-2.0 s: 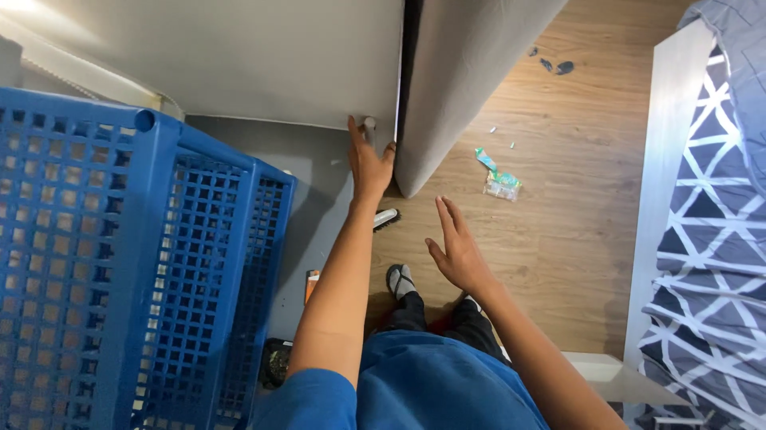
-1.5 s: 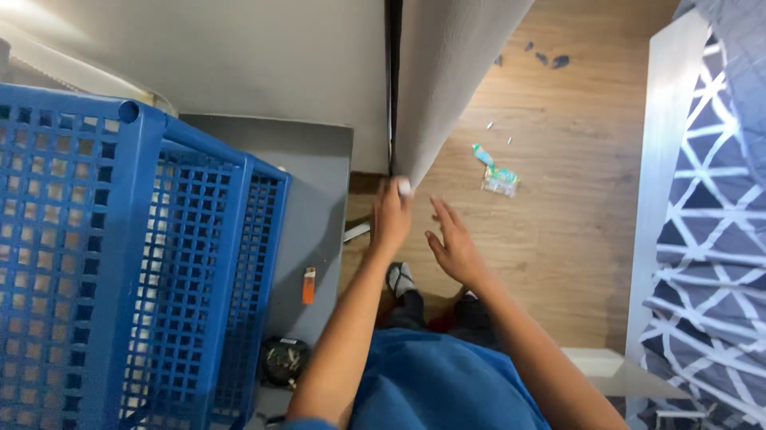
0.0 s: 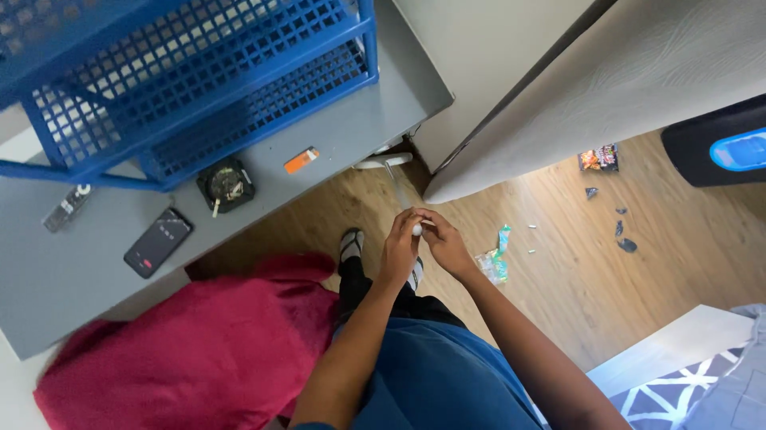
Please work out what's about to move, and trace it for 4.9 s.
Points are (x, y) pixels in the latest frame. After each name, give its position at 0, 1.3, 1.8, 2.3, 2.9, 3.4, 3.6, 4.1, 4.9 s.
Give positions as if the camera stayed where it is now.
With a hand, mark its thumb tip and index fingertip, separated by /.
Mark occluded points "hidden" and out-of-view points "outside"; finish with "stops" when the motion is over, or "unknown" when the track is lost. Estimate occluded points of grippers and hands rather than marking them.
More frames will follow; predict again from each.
white broom with black bristles: (399, 191) (385, 202) (372, 208) (361, 212) (323, 217) (315, 219) (309, 216) (315, 224) (343, 246)
left hand: (419, 231)/(419, 217) (400, 246)/(408, 223) (396, 247)/(400, 234) (381, 240)/(377, 232) (351, 249)/(349, 227) (336, 252)/(329, 226) (337, 244)/(329, 227) (339, 262)/(337, 245) (365, 286)/(369, 264)
right hand: (424, 231)/(417, 211) (402, 262)/(401, 242) (398, 260)/(386, 240) (359, 263)/(365, 249) (341, 266)/(331, 234) (326, 271)/(323, 244) (320, 268)/(311, 240) (326, 280)/(323, 256) (362, 298)/(357, 271)

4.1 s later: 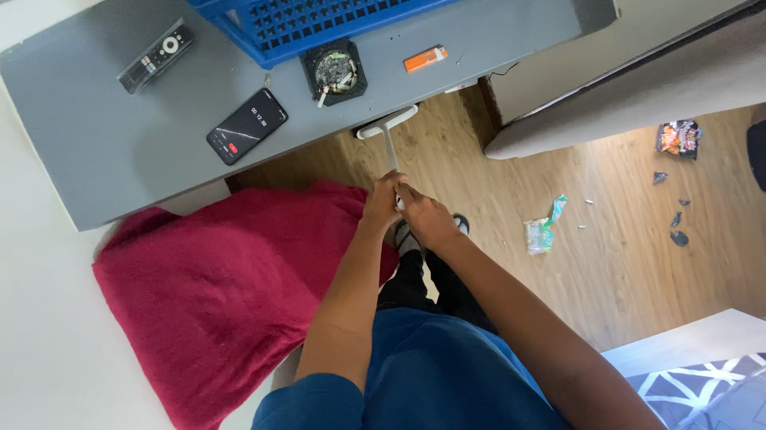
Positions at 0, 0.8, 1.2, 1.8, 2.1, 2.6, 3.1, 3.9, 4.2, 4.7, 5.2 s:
white broom with black bristles: (391, 153) (417, 183) (420, 195) (421, 198) (422, 197) (414, 194) (392, 180) (396, 190) (404, 199) (420, 212) (424, 212)
left hand: (403, 199)/(406, 181) (426, 228)/(436, 207) (430, 232)/(438, 211) (432, 227)/(433, 203) (443, 227)/(436, 212) (433, 220)/(429, 210) (408, 226)/(409, 197) (412, 236)/(415, 221) (419, 253)/(422, 228) (433, 254)/(434, 230) (447, 243)/(438, 223)
right hand: (399, 212)/(400, 187) (432, 237)/(433, 210) (445, 246)/(439, 217) (442, 242)/(434, 219) (445, 249)/(433, 227) (434, 244)/(424, 223) (415, 243)/(406, 213) (416, 254)/(413, 228) (425, 262)/(420, 235) (437, 270)/(432, 240) (448, 266)/(440, 243)

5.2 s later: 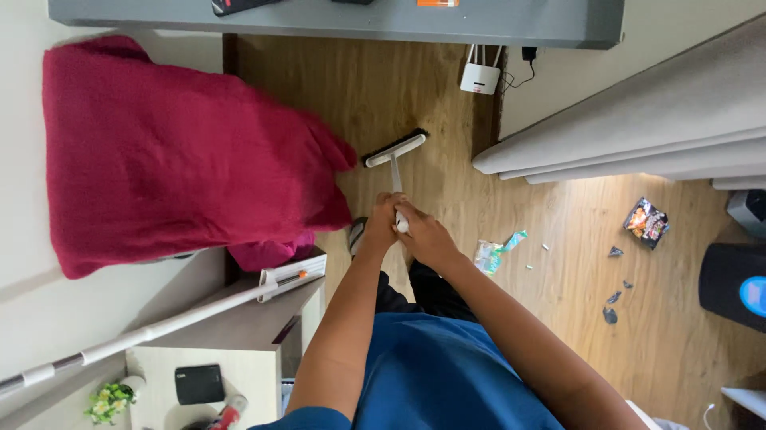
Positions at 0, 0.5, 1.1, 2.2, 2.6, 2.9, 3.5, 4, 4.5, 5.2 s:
white broom with black bristles: (395, 176) (397, 164) (419, 137) (423, 156) (426, 162) (423, 164) (418, 144) (413, 144) (414, 147) (425, 124)
left hand: (406, 218)/(405, 196) (412, 223)/(405, 194) (431, 179)/(428, 163) (428, 205)/(433, 184) (426, 205)/(431, 185) (425, 205)/(428, 192) (432, 176)/(421, 161) (422, 172)/(422, 165) (423, 182)/(420, 176) (436, 171)/(440, 162)
right hand: (396, 230)/(397, 207) (407, 230)/(394, 203) (423, 199)/(425, 172) (425, 216)/(431, 187) (425, 219)/(431, 189) (422, 216)/(425, 191) (418, 194)/(427, 168) (401, 185)/(410, 163) (397, 194)/(404, 183) (414, 164)/(420, 145)

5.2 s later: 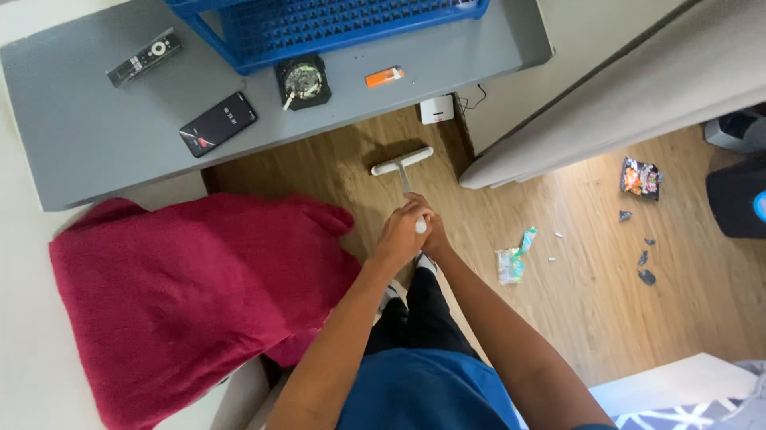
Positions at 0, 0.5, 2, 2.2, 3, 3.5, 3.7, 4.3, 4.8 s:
white broom with black bristles: (405, 180) (443, 151) (450, 153) (447, 155) (442, 172) (440, 181) (441, 182) (439, 190) (438, 188)
left hand: (431, 223)/(432, 213) (466, 202)/(470, 192) (490, 183)/(481, 175) (480, 183)/(475, 179) (470, 206)/(463, 200) (465, 218)/(461, 214) (464, 219)/(461, 212) (465, 231)/(461, 228) (461, 214)/(457, 210)
right hand: (406, 216)/(406, 196) (437, 214)/(445, 168) (444, 199)/(444, 182) (440, 198)/(442, 182) (433, 214)/(436, 204) (429, 224)/(431, 209) (429, 230)/(428, 215) (433, 229)/(436, 214) (434, 227)/(437, 221)

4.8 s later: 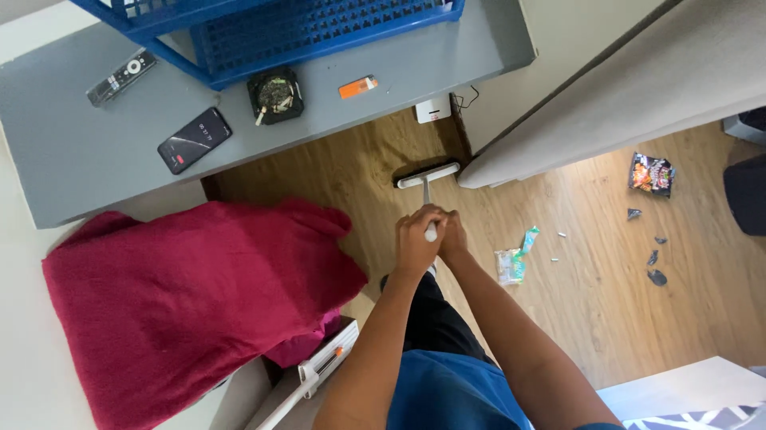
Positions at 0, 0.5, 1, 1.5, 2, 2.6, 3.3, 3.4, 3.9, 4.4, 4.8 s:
white broom with black bristles: (426, 193) (431, 180) (431, 169) (431, 182) (430, 196) (428, 205) (424, 211) (424, 208) (431, 205) (415, 178) (412, 183)
left hand: (445, 222)/(441, 218) (447, 204)/(444, 204) (455, 203)/(447, 205) (453, 216)/(444, 221) (449, 229)/(441, 234) (447, 237)/(441, 242) (434, 239)/(427, 224) (433, 237)/(430, 223) (416, 235)/(426, 223) (434, 211)/(424, 205) (419, 215)/(418, 205)
right hand: (427, 231)/(430, 225) (423, 222)/(425, 212) (423, 212)/(424, 205) (427, 228)/(424, 216) (426, 237)/(424, 224) (424, 244)/(423, 231) (437, 235)/(424, 235) (430, 229)/(424, 232) (430, 237)/(422, 239) (435, 225)/(426, 215) (417, 236)/(423, 205)

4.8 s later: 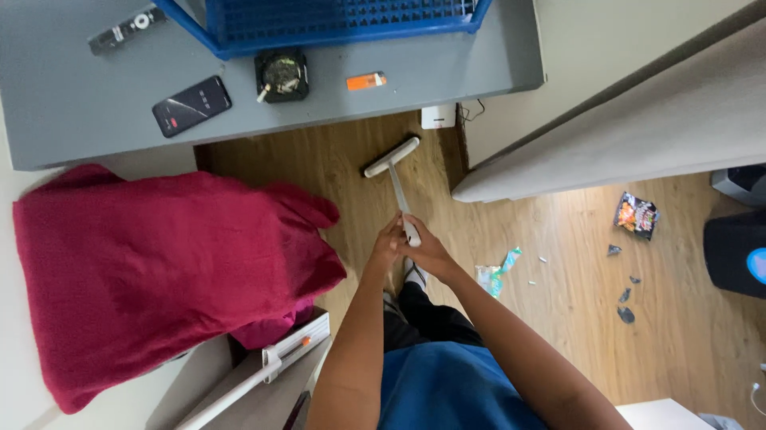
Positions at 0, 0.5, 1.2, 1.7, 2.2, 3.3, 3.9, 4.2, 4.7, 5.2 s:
white broom with black bristles: (399, 191) (392, 198) (389, 214) (388, 219) (391, 223) (380, 207) (362, 202) (352, 198) stops
left hand: (401, 224)/(402, 214) (401, 239)/(402, 213) (386, 254)/(401, 236) (387, 260)/(400, 243) (388, 261)/(402, 245) (395, 235)/(401, 241) (378, 235)/(370, 214) (379, 233)/(370, 212) (379, 226)/(375, 211) (373, 225)/(373, 217)
right hand: (393, 245)/(405, 215) (398, 245)/(402, 226) (386, 262)/(394, 243) (384, 268)/(392, 251) (382, 266)/(391, 253) (395, 249)/(391, 266) (372, 255)/(367, 234) (358, 249)/(351, 223) (348, 243)/(350, 214) (343, 236)/(344, 211)

